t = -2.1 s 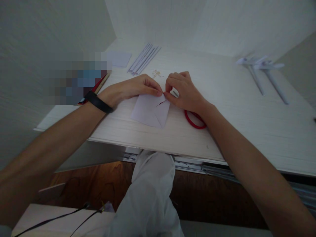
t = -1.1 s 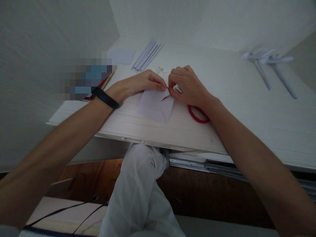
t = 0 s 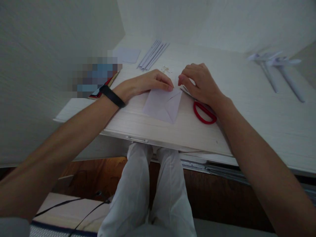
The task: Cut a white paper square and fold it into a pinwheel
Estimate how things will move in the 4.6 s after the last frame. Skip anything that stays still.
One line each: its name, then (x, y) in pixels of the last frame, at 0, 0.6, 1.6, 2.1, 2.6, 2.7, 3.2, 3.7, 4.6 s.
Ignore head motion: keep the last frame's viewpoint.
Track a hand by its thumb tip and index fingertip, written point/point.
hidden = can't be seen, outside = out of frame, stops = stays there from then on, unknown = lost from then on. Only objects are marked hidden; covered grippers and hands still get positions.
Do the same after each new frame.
white paper square with diagonal cuts: (163, 103) (163, 103) (164, 101) (164, 101) (165, 101) (165, 102) (165, 101) (160, 97) (159, 96)
left hand: (171, 92)/(172, 93) (171, 90)/(173, 92) (173, 89)/(175, 88) (175, 87)/(175, 87) (174, 87)/(174, 88) (173, 87)/(175, 88) (173, 85)/(173, 85) (171, 81)/(171, 82) (173, 78)/(171, 80)
right hand: (178, 78)/(181, 87) (174, 86)/(179, 91) (176, 85)/(176, 89) (177, 82)/(177, 87) (178, 77)/(179, 86) (177, 78)/(179, 85) (183, 83)/(182, 88) (172, 71)/(173, 77) (177, 73)/(174, 74)

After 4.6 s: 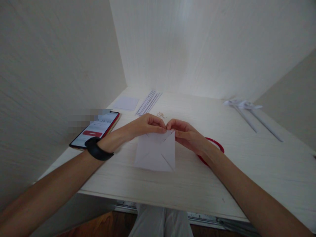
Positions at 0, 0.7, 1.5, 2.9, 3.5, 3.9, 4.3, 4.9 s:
white paper square with diagonal cuts: (156, 150) (157, 150) (159, 145) (160, 145) (160, 144) (161, 145) (162, 141) (164, 143)
left hand: (168, 132)/(166, 134) (168, 135)/(167, 135) (169, 129)/(166, 131) (170, 131)/(169, 132) (171, 132)/(168, 132) (171, 131)/(167, 130) stops
right hand: (172, 133)/(169, 130) (169, 134)/(169, 131) (170, 130)/(170, 131) (170, 132)/(172, 130) (169, 131)/(173, 132) (170, 128)/(171, 131) (169, 124)/(173, 128) (168, 126)/(172, 128)

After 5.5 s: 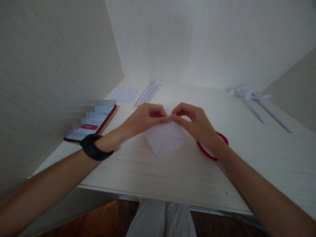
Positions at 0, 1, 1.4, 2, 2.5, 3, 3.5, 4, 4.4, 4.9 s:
left hand: (173, 121)/(165, 124) (171, 122)/(167, 123) (172, 123)/(167, 124) (173, 121)/(168, 119) (175, 122)/(171, 121) (174, 123)/(169, 123) (175, 123)/(169, 124) (175, 123)/(170, 123) (177, 121)/(171, 121) (172, 116)/(169, 117)

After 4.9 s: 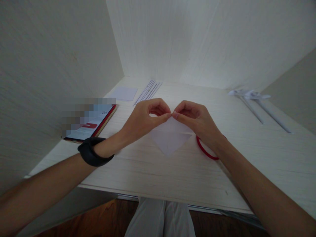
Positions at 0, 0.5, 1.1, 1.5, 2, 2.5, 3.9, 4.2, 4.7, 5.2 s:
white paper square with diagonal cuts: (170, 134) (171, 137) (171, 135) (176, 133) (185, 142) (185, 140) (186, 134) (187, 137) stops
left hand: (172, 115)/(169, 116) (167, 117)/(168, 119) (168, 114)/(169, 116) (172, 115)/(172, 118) (180, 124)/(179, 126) (179, 121)/(177, 122) (180, 116)/(179, 116) (179, 116)/(178, 117) (180, 118)/(178, 119) (178, 115)/(177, 117)
right hand: (171, 115)/(176, 117) (174, 117)/(175, 118) (173, 111)/(177, 118) (174, 114)/(176, 118) (179, 122)/(181, 120) (178, 122)/(180, 119) (175, 114)/(183, 113) stops

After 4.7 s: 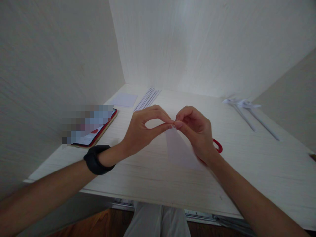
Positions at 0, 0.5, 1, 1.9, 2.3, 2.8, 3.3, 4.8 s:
white paper square with diagonal cuts: (181, 148) (182, 146) (171, 149) (168, 147) (170, 147) (167, 143) (163, 138) (163, 138)
red-handled scissors: (210, 146) (210, 146) (210, 146) (210, 146) (210, 146) (210, 146) (210, 146) (190, 128)
left hand: (176, 126)/(174, 128) (174, 124)/(173, 126) (172, 122)/(170, 123) (174, 122)/(172, 125) (174, 125)/(172, 125) (172, 126)/(171, 127) (166, 120)/(168, 124) (163, 117)/(166, 120)
right hand: (171, 124)/(178, 124) (172, 125)/(178, 123) (169, 123)/(175, 123) (172, 122)/(178, 125) (171, 123)/(178, 126) (175, 120)/(179, 122) (202, 137)/(202, 133) (183, 129)/(198, 124)

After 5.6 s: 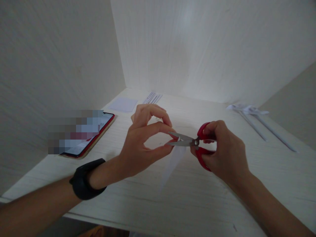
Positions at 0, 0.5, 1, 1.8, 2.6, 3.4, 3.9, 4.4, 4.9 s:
right hand: (195, 144)/(202, 136) (195, 144)/(203, 137) (199, 144)/(205, 139) stops

